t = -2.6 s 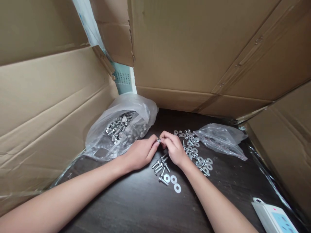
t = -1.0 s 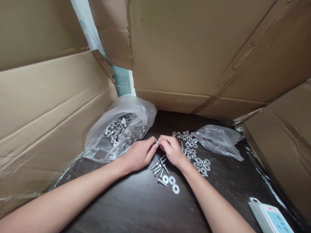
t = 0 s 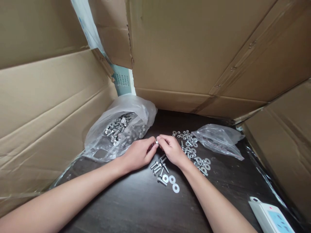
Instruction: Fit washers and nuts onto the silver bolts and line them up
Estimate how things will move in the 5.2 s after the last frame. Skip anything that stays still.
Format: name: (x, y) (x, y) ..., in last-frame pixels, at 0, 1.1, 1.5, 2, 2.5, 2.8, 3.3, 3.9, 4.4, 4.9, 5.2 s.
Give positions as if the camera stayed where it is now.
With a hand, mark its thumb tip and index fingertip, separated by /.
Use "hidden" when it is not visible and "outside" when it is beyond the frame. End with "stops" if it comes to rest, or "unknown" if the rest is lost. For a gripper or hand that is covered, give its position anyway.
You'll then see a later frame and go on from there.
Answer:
silver bolt with nut: (157, 142) (155, 143) (155, 142) (156, 142) (126, 122) hidden hidden hidden hidden hidden hidden
left hand: (157, 145)/(153, 150) (158, 147)/(154, 146) (156, 147)/(151, 147) (158, 147)/(155, 144) (132, 123)/(127, 122) (125, 120)/(122, 118) (139, 130)/(142, 130) (160, 165)/(166, 155) (154, 158)/(165, 150) (153, 163)/(164, 149) (157, 157)/(161, 145)
right hand: (156, 137)/(163, 147) (154, 137)/(161, 148) (155, 137)/(161, 147) (161, 132)/(159, 147) (163, 129)/(160, 145) (161, 130)/(160, 146) (158, 133)/(161, 146) (168, 125)/(168, 127) (180, 137)/(175, 136) (174, 138)/(172, 138) (173, 145)/(167, 145)

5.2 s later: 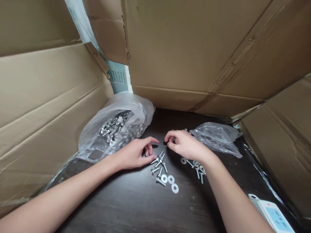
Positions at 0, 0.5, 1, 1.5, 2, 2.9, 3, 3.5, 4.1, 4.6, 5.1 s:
silver bolt: hidden hidden hidden hidden hidden (158, 155) (158, 152) (154, 143) stops
small silver washer: hidden hidden hidden hidden hidden (177, 130) (177, 131) (158, 135) (156, 141) stops
left hand: (155, 157)/(160, 145) (159, 155)/(163, 145) (158, 161)/(164, 155) (156, 161)/(165, 153) (159, 158)/(164, 151) (158, 157)/(161, 154) (158, 153)/(162, 148) (155, 146)/(154, 128) (155, 143)/(156, 131) (154, 143)/(156, 131) (157, 144)/(159, 138)
right hand: (171, 144)/(165, 144) (176, 131)/(171, 129) (175, 132)/(171, 131) (175, 133)/(173, 132) (176, 134)/(173, 132) (178, 130)/(176, 130) (176, 130)/(174, 129) (157, 137)/(157, 135) (159, 142)/(151, 140) (158, 141)/(151, 142) (160, 139)/(155, 138)

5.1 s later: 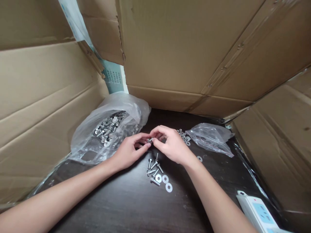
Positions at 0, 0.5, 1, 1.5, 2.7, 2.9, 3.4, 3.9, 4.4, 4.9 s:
small silver nut: hidden hidden hidden (176, 139) (151, 135) (151, 135) (150, 136) (149, 136) (149, 137) (150, 142)
left hand: (151, 144)/(154, 138) (152, 146)/(154, 141) (151, 147)/(154, 142) (152, 146)/(153, 141) (150, 143)/(151, 139) (150, 142)/(151, 139) (149, 140)/(149, 137) (148, 141)/(145, 132) (149, 141)/(145, 131) (150, 145)/(149, 133)
right hand: (155, 139)/(149, 138) (183, 139)/(177, 140) (181, 140)/(177, 138) (178, 140)/(177, 139) (152, 137)/(152, 134) (150, 138)/(151, 135) (150, 138)/(148, 135) (149, 139)/(149, 135) (148, 138)/(148, 136) (148, 133)/(156, 146)

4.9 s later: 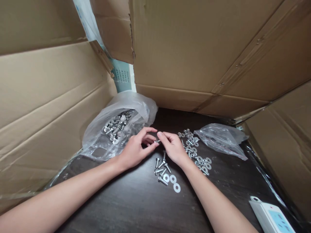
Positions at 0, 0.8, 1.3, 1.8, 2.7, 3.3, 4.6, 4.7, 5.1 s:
left hand: (158, 144)/(157, 132) (157, 140)/(154, 130) (156, 141)/(154, 130) (157, 142)/(155, 131) (157, 141)/(154, 130) (158, 141)/(156, 131) (158, 144)/(157, 136) (158, 143)/(157, 136) (159, 145)/(159, 138)
right hand: (157, 132)/(165, 145) (165, 136)/(161, 142) (165, 138)/(162, 143) (164, 138)/(160, 139) (162, 140)/(156, 136) (162, 140)/(159, 136) (156, 136)/(159, 146) (156, 136)/(160, 146) (157, 135)/(163, 145)

